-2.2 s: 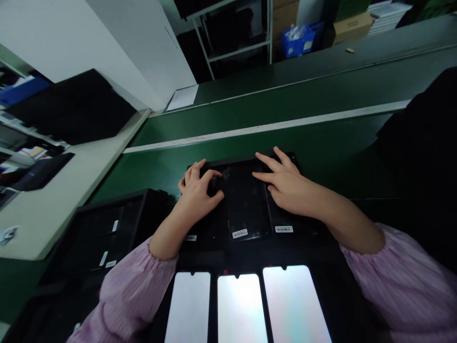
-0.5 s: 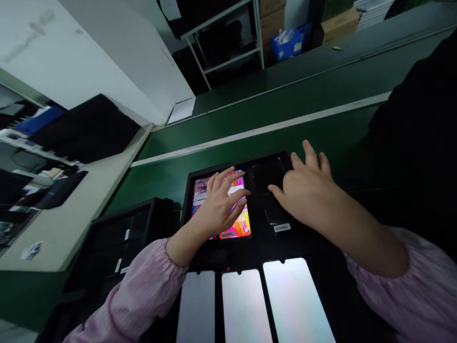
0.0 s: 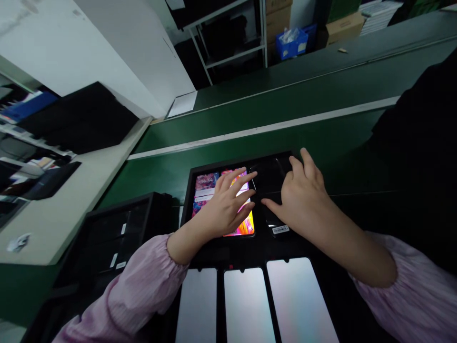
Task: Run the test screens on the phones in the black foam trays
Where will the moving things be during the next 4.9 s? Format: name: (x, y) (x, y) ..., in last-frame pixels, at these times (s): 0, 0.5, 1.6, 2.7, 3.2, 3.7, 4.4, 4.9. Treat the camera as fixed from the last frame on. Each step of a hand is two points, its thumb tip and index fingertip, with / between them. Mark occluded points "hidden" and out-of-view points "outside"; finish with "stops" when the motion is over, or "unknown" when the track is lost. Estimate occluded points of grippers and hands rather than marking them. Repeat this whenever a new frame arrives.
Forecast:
left hand: (250, 201)/(255, 195) (206, 197)/(227, 191) (173, 220)/(189, 205) (183, 213)/(184, 193) (187, 220)/(192, 196) (197, 225)/(191, 195) (197, 216)/(193, 195) (191, 210)/(191, 193)
right hand: (262, 195)/(284, 170) (287, 191)/(292, 175) (237, 206)/(237, 186) (235, 209)/(233, 204) (234, 222)/(230, 222) (259, 194)/(253, 201) (255, 212)/(268, 230) (232, 221)/(235, 224)

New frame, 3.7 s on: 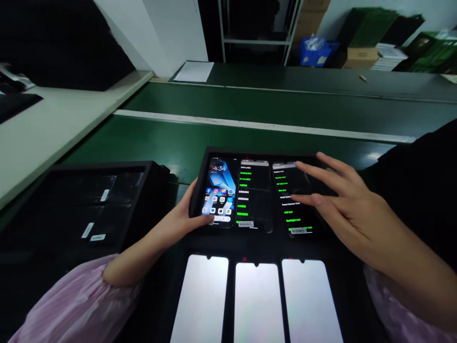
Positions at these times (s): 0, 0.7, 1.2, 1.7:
left hand: (216, 212)/(202, 177) (218, 202)/(205, 177) (210, 194)/(204, 174) (204, 189)/(206, 170)
right hand: (311, 196)/(288, 200) (296, 213)/(290, 231) (271, 217)/(258, 218) (275, 212)/(258, 208)

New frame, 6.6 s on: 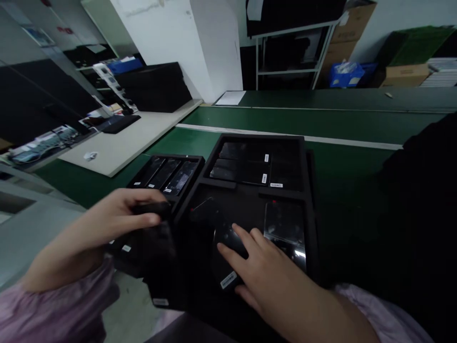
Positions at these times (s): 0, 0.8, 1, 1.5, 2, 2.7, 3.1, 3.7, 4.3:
black smartphone with barcode label: (159, 259) (186, 241) (191, 240) (196, 228) (205, 221) (195, 235) stops
black smartphone with barcode label: (233, 253) (237, 239) stops
left hand: (175, 216)/(165, 219) (208, 199)/(206, 204) (216, 195)/(213, 201) (220, 192)/(220, 194) (214, 216)/(217, 188) (215, 211)/(224, 189) (215, 209)/(223, 187) (234, 205)/(244, 195) (266, 203)/(267, 204)
right hand: (241, 279)/(218, 241) (250, 252)/(247, 228) (252, 246)/(250, 225) (248, 239)/(254, 218) (242, 246)/(251, 220) (236, 253)/(245, 220) (283, 213)/(289, 204) (283, 244)/(290, 219) (297, 256)/(294, 237)

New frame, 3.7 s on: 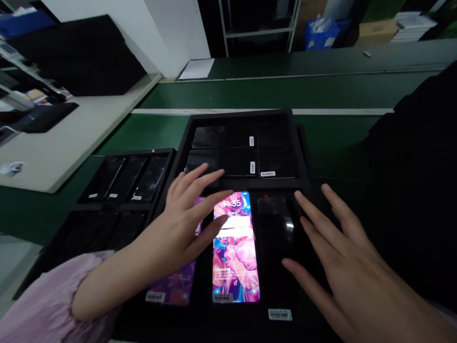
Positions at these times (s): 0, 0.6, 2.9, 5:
left hand: (221, 212)/(232, 195) (261, 202)/(261, 199) (149, 241)/(161, 213) (147, 227)/(144, 186)
right hand: (292, 258)/(292, 215) (313, 274)/(299, 235) unknown

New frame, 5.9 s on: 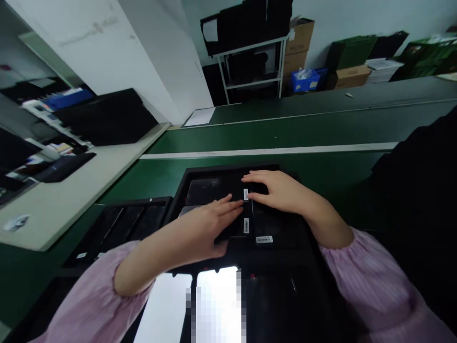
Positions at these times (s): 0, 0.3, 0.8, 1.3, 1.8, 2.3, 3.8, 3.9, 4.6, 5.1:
black smartphone with barcode label: (225, 223) (223, 192) (173, 195) (206, 213) (199, 205) (194, 201) (153, 213) stops
black smartphone with barcode label: (220, 190) (227, 181) (217, 202) (260, 182) (243, 201) (239, 199) (209, 213) stops
left hand: (220, 232)/(243, 207) (210, 198)/(221, 193) (190, 187)/(175, 202) (190, 213)/(196, 224) (211, 201)/(199, 178) (207, 193)/(193, 169) (204, 205)/(213, 183) (204, 205)/(212, 182) (205, 203)/(215, 185) (192, 205)/(188, 167)
right hand: (248, 195)/(238, 180) (242, 202)/(232, 173) (239, 221)/(212, 188) (273, 167)/(260, 160) (245, 220)/(252, 198) (242, 223)/(248, 192) (264, 185)/(274, 191) unknown

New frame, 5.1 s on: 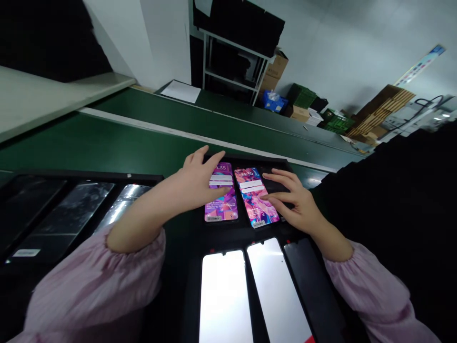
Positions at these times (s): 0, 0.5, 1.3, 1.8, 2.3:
left hand: (224, 188)/(218, 151) (215, 166)/(196, 139) (217, 180)/(203, 151) (219, 181)/(202, 152) (210, 185)/(201, 154)
right hand: (268, 195)/(259, 198) (288, 183)/(275, 191) (261, 232)/(256, 189) (257, 213)/(256, 184) (261, 217)/(253, 204)

